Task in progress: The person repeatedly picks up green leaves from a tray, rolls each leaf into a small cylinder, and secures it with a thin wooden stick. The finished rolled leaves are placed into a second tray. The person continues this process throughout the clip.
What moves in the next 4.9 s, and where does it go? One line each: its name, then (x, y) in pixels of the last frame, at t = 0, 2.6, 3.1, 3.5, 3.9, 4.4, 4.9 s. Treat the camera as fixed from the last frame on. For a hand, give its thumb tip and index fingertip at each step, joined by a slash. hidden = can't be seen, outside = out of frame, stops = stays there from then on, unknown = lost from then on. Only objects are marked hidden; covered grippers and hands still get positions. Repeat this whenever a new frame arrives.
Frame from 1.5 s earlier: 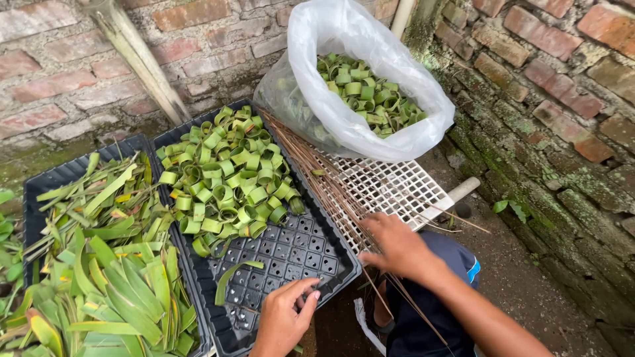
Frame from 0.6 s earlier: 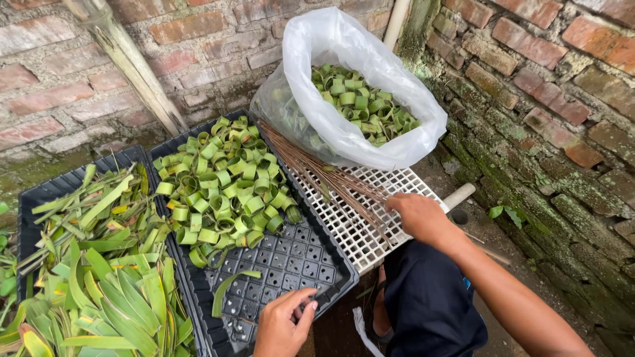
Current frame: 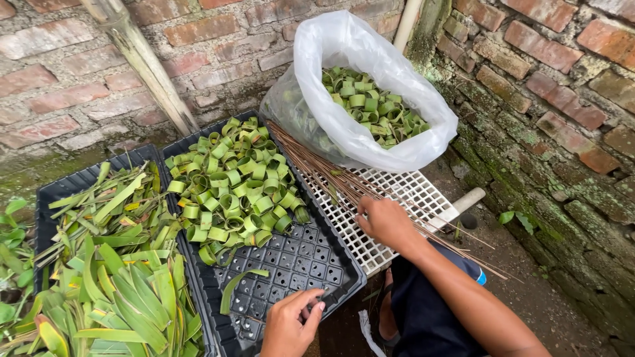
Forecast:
bundle of thin brown sticks: (357, 190) (369, 191) (342, 178) (333, 162) (366, 175) (359, 171) (372, 180)
right hand: (358, 217)/(361, 219) (299, 178)/(308, 150) (310, 167)/(303, 152) (334, 177)/(321, 165) (381, 174)/(353, 171) (361, 192)/(356, 186) (362, 199)/(358, 195)

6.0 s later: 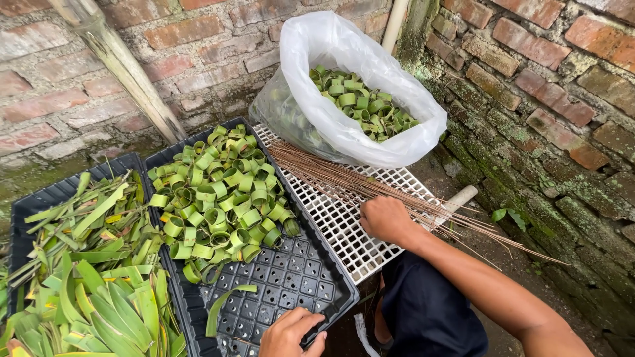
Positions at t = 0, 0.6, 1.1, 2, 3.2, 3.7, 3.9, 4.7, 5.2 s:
single thin brown stick: (437, 230) (445, 246) (371, 285) (362, 270) hidden hidden hidden (314, 268) (322, 261)
green leaf strip: (222, 298) (222, 298) (222, 298) (240, 292) (258, 294) (265, 296) (265, 296) (218, 285) (215, 286)
left hand: (322, 333)/(324, 318) (289, 301)/(283, 272) (266, 292)/(269, 284) (238, 307)/(240, 290) (249, 287)/(248, 273) (252, 296)/(255, 289) (250, 295)/(255, 291) (225, 288)/(229, 286) (220, 292)/(220, 284)
right hand: (366, 213)/(375, 225) (428, 250)/(438, 262) (418, 281)/(429, 292) (301, 290)/(303, 296) (264, 297)/(265, 278) (271, 292)/(276, 275) (277, 286)/(276, 277) (245, 296)/(253, 281) (267, 305)/(260, 308)

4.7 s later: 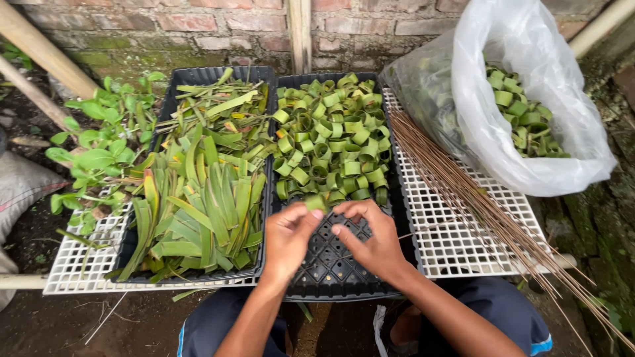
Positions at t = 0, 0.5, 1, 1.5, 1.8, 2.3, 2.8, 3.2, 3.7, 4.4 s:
single thin brown stick: (407, 236) (418, 233) (429, 230) (432, 245) (434, 250) (435, 251) (439, 248) (438, 240) stops
green leaf strip: (316, 204) (309, 204) (335, 215) (340, 221) (344, 223) (346, 221) (348, 225) (350, 228) stops
left hand: (321, 210)/(325, 210) (312, 212)/(314, 205) (340, 223)/(341, 212) (341, 229)/(343, 214) (342, 229)/(347, 218) (344, 231)/(347, 216) (345, 233)/(354, 221) (348, 238)/(358, 222) (348, 238)/(353, 220) (347, 239)/(350, 225)
right hand: (332, 226)/(345, 217) (346, 244)/(338, 244) (352, 227)/(348, 226) (354, 232)/(350, 225) (351, 233)/(348, 227) (351, 234)/(350, 225) (356, 233)/(356, 231) (354, 239)/(351, 226) stops

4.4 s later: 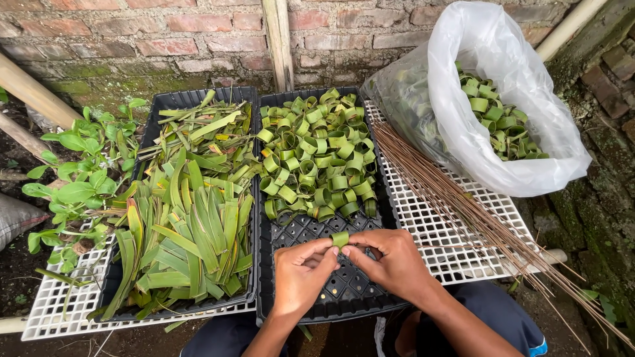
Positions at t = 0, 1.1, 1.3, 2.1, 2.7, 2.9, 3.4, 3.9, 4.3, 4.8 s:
single thin brown stick: (427, 247) (426, 236) (425, 235) (427, 242) (430, 243) (429, 243) (429, 247) (432, 248) (432, 259) (432, 265)
green leaf strip: (340, 239) (344, 254) (344, 255) (341, 253) (345, 253) (345, 250) (341, 247) (333, 244) (330, 244) (322, 228)
left hand: (336, 251)/(337, 237) (339, 260)/(346, 265) (337, 260)/(344, 267) (337, 257)/(347, 257) (338, 259)/(348, 250) (340, 260)/(348, 247) (342, 260)/(348, 244) (337, 254)/(340, 242) (329, 253)/(337, 241) (324, 239)/(329, 233)
right hand: (341, 253)/(338, 240) (343, 263)/(337, 257) (342, 264)/(340, 262) (350, 259)/(348, 258) (350, 259)/(350, 263) (350, 258)/(350, 258) (346, 258)/(346, 257) (354, 254)/(353, 256) (353, 257)/(349, 262) (358, 252)/(364, 236)

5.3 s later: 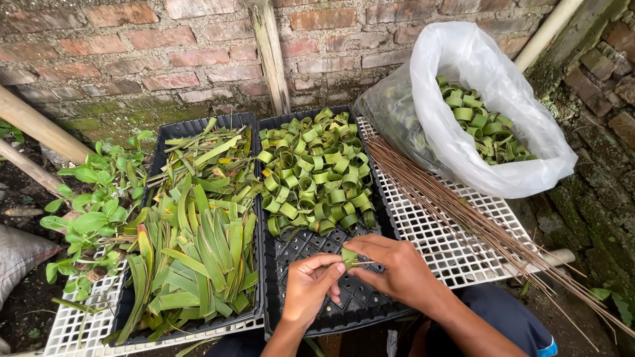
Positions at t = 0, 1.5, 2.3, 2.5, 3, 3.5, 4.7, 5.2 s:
single thin brown stick: (432, 258) (394, 247) (364, 264) stops
green leaf strip: (187, 261) (187, 261) (195, 258) (189, 245) (255, 243) (199, 258) hidden hidden
green leaf strip: hidden hidden hidden hidden hidden hidden (183, 266) (287, 266)
left hand: (344, 267)/(345, 258) (326, 243)/(332, 254) (188, 245)/(191, 244) (182, 241)/(173, 232) (245, 235)/(251, 231) (213, 275)/(198, 273) (160, 253)/(157, 248) (267, 229)/(263, 226)
right hand: (348, 274)/(342, 246) (351, 262)/(346, 239) (361, 282)/(354, 263) (360, 281)/(354, 263) (343, 279)/(335, 267) (343, 281)/(336, 267) (345, 280)/(338, 266) (326, 293)/(319, 276)

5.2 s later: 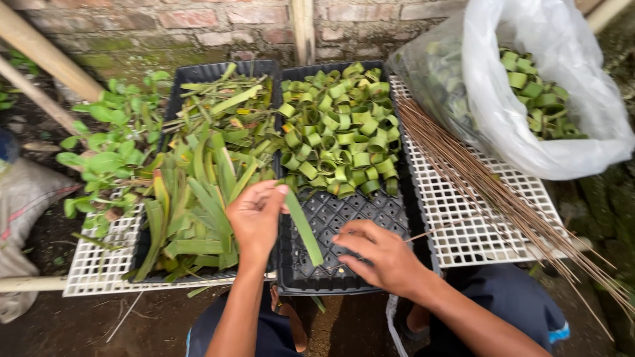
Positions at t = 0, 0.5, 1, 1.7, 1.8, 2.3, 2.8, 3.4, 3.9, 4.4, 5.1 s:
single thin brown stick: (422, 235) (422, 235) (422, 235) (422, 235) (422, 235) (422, 235) (411, 239) (430, 222) (442, 219) (453, 232) (458, 222)
green leaf strip: (303, 227) (345, 208) (355, 227) (358, 233) (358, 235) (358, 211) (318, 191) (346, 206) (348, 210) (356, 218) (358, 214)
left hand: (284, 188)/(280, 184) (341, 209)/(342, 192) (347, 217)/(352, 204) (344, 225)/(357, 223) (346, 225)/(357, 225) (351, 220)/(348, 210) (319, 201)/(324, 195) (347, 216)/(351, 210) (349, 219)/(354, 209) (353, 227)/(358, 223) (353, 223)/(360, 212)
right hand: (341, 258)/(335, 240) (355, 240)/(347, 232) (359, 231)/(372, 216) (369, 232)/(372, 224) (367, 237)/(371, 226) (363, 222)/(382, 225) (333, 273)/(331, 266) (366, 218)/(356, 217) (366, 220)/(363, 221) (366, 228)/(365, 226) (368, 219)/(360, 221)

